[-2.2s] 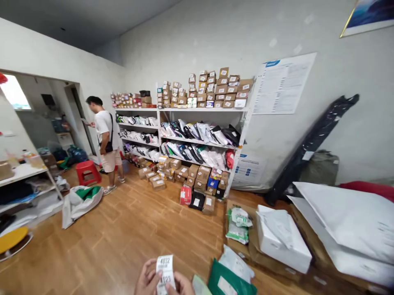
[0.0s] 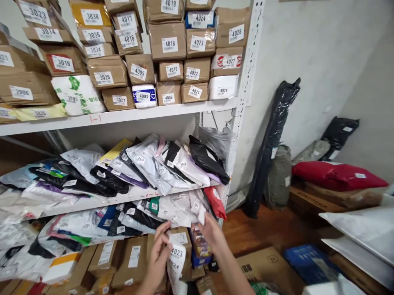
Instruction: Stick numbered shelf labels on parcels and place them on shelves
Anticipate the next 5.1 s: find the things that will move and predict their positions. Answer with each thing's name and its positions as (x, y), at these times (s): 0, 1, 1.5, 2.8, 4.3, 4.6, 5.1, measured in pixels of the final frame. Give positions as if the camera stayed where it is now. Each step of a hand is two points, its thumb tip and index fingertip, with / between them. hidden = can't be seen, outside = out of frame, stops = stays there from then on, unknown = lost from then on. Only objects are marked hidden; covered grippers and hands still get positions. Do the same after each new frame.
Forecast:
strip of numbered labels: (176, 264) (205, 187) (210, 186) (221, 215) (222, 224) (229, 227) (228, 224)
black plastic mailer bag: (207, 158) (219, 158) (214, 156) (210, 157) stops
number label 4032: (201, 215) (234, 153) (236, 160) (206, 158) stops
number label 4023: (177, 252) hidden hidden (217, 206) (219, 218) (234, 216) (229, 218)
number label 4024: (175, 267) hidden hidden (220, 214) (223, 226) (223, 223) (222, 217)
left hand: (170, 240)/(170, 249) (203, 164)/(202, 165) (214, 159)/(207, 155) (218, 199)/(210, 208) (217, 215)/(218, 217) (225, 207)/(220, 202) (209, 200)/(210, 199)
right hand: (203, 213)/(202, 214) (236, 149)/(235, 151) (240, 156)/(238, 158) (216, 207)/(210, 204) (223, 215)/(219, 216) (235, 215)/(234, 218) (230, 216)/(230, 223)

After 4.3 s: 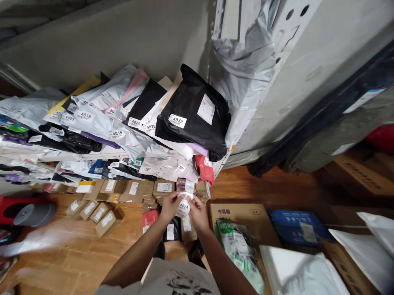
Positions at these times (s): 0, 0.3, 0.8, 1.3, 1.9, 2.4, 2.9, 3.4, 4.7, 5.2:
strip of numbered labels: (184, 205) (199, 202) (204, 196) (202, 183) (203, 194) (179, 237) (129, 288) (139, 260) (147, 266) (147, 266)
number label 4023: (185, 197) (212, 192) (207, 190) (205, 176) (204, 189) (178, 218) (157, 241) (140, 260) (151, 246) (156, 244)
number label 4024: (184, 207) (189, 200) (197, 190) (203, 182) hidden hidden hidden hidden hidden (149, 260)
left hand: (183, 194)/(186, 194) (208, 178)/(205, 170) (194, 165)/(195, 164) (197, 167)/(197, 162) (202, 188)/(201, 186) (180, 245)/(180, 247) (129, 288)/(129, 292) (139, 260)/(139, 263) (149, 263)/(148, 264) (150, 261)/(149, 264)
right hand: (188, 197)/(186, 194) (211, 193)/(211, 193) (209, 189)/(208, 193) (207, 176)/(206, 183) (207, 190)/(204, 194) (182, 246)/(184, 248) (127, 291)/(132, 291) (141, 257)/(143, 258) (152, 246)/(154, 246) (154, 244)/(157, 244)

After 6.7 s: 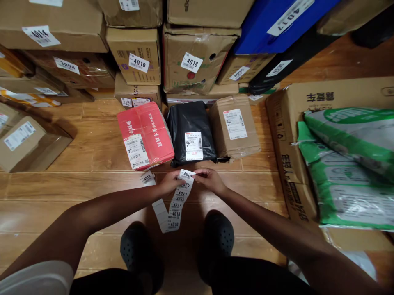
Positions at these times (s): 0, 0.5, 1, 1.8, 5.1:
strip of numbered labels: (177, 205) (179, 203) (176, 212) (188, 203) outside
red and white fruit box: (145, 136) (145, 136) (145, 136) (145, 136) (55, 94)
number label 4024: (187, 175) (186, 173) (198, 163) hidden hidden
number label 4025: (185, 185) (185, 183) (181, 193) (199, 179) hidden
left hand: (187, 183)/(188, 177) (186, 181)/(183, 185) (182, 194)/(179, 197) (198, 181)/(197, 181) outside
right hand: (192, 176)/(193, 174) (191, 171)/(192, 172) (192, 163)/(196, 166) (200, 179)/(202, 177) unknown

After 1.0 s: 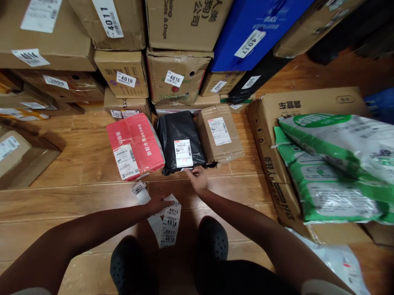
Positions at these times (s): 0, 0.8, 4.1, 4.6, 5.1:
strip of numbered labels: (169, 221) (179, 211) outside (29, 130) outside
red and white fruit box: (135, 147) (135, 147) (34, 110) outside outside
number label 4025: (173, 202) (188, 186) hidden hidden hidden
left hand: (174, 202)/(172, 206) (188, 187)/(187, 188) outside outside outside
right hand: (183, 170)/(186, 173) (190, 186)/(192, 184) unknown

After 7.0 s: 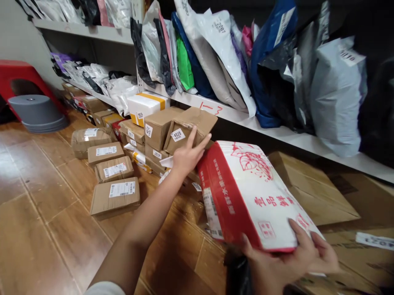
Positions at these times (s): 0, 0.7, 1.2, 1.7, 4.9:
strip of numbered labels: (167, 168) (168, 146) (169, 154) (183, 164) outside
red and white fruit box: (252, 197) (234, 157) (221, 153) (231, 149) (228, 156)
brown cardboard box numbered 4020: (191, 133) (191, 129) (190, 128) (196, 125) (193, 137)
number label 4023: hidden (221, 187) (203, 172) (214, 165) (210, 171)
left hand: (199, 149)/(200, 134) (202, 131)/(197, 120) (202, 133)/(197, 125) (211, 134)/(198, 123) (288, 236)/(279, 217)
right hand: (239, 224)/(292, 217) (223, 176)/(264, 160) (211, 169)/(243, 154) (222, 170)/(244, 150) outside/(381, 227)

